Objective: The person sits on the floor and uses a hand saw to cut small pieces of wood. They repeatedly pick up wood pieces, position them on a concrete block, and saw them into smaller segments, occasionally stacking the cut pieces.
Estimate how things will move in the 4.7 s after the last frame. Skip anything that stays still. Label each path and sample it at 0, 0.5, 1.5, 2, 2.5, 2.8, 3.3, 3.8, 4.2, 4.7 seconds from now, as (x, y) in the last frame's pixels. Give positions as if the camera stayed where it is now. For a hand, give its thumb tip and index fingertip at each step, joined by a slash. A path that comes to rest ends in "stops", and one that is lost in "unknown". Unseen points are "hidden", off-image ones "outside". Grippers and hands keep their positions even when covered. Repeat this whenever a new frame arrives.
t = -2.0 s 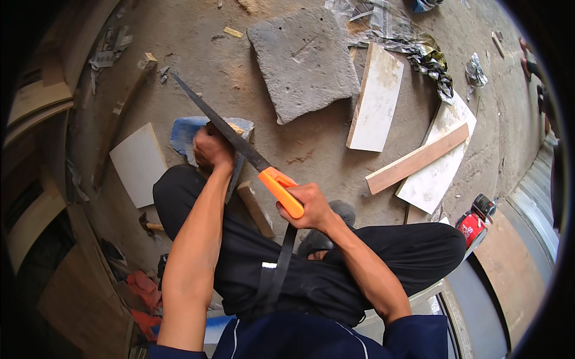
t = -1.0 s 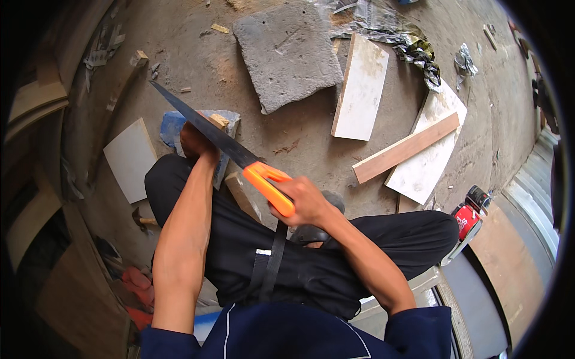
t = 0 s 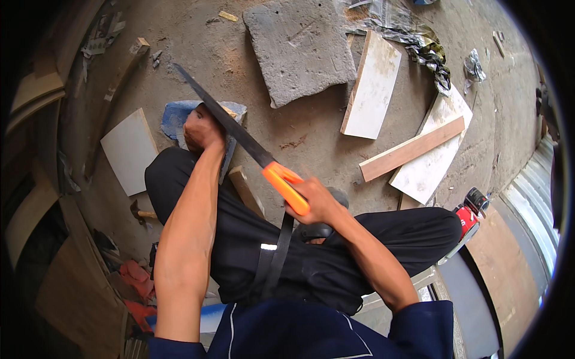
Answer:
hand saw with orange handle: (249, 144) (262, 154) (234, 130) (243, 134) (253, 144) (255, 144) (243, 136) (242, 137) (244, 137) (228, 119)
right hand: (290, 204)/(294, 202) (298, 221)/(306, 214) (263, 175)/(268, 164) (276, 187)/(279, 181) (290, 197)/(291, 191) (286, 199)/(285, 185) (275, 189)/(282, 183) (275, 190)/(279, 185) (276, 190)/(279, 183) (262, 171)/(261, 162)

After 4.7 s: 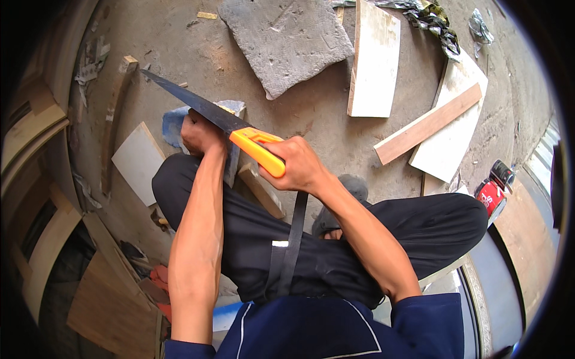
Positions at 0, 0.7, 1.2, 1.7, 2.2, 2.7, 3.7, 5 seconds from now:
hand saw with orange handle: (222, 119) (234, 127) (227, 122) (245, 133) (245, 135) (243, 130) (247, 134) (256, 135)
right hand: (266, 167)/(264, 158) (279, 175)/(279, 172) (280, 172)/(278, 167) (288, 184)/(288, 178) (286, 181)/(286, 175) (280, 178)/(282, 170) (290, 184)/(292, 179) (286, 175)/(290, 171)

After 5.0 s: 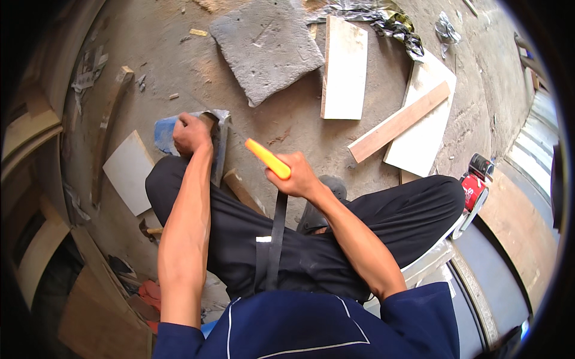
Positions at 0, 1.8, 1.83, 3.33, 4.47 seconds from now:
hand saw with orange handle: (241, 136) (239, 86) (240, 85) (222, 81) (277, 115)
short wooden batten: (207, 121) (204, 122) (204, 120) (189, 134) (141, 274)
left hand: (182, 113)/(191, 123) (207, 123)/(206, 110) (207, 122)/(206, 110) (209, 130)/(171, 111) (120, 279)/(87, 236)
right hand: (268, 172)/(271, 169) (264, 125)/(265, 108) (265, 124)/(265, 108) (259, 114)/(259, 99) (278, 145)/(278, 136)

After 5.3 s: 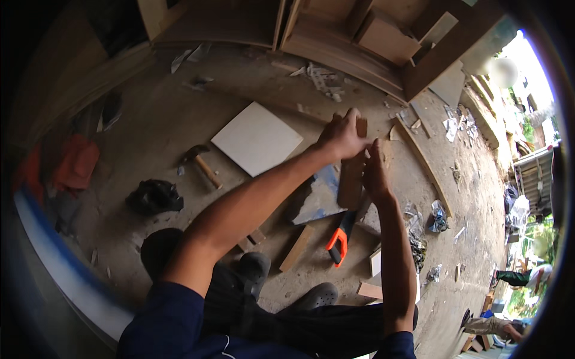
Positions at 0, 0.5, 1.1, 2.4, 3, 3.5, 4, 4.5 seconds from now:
short wooden batten: (352, 166) (285, 173) (310, 175) (291, 193) (292, 192) (321, 199) (331, 199) (362, 213)
square white board: (256, 138) (256, 138) (256, 138) (260, 147) (264, 138) (295, 127) (302, 121) (314, 162)
left hand: (367, 142)/(349, 116) (249, 139)/(236, 139) (240, 142)/(228, 138) (239, 147)/(212, 134) (245, 135)/(223, 131) (270, 108)/(255, 101) (270, 108)/(257, 109) (283, 158)/(276, 165)
right hand: (366, 144)/(351, 141) (284, 184)/(295, 173) (319, 188)/(325, 177) (284, 200)/(298, 204) (286, 194)/(298, 199) (310, 192)/(313, 198) (328, 194)/(325, 198) (358, 208)/(362, 210)

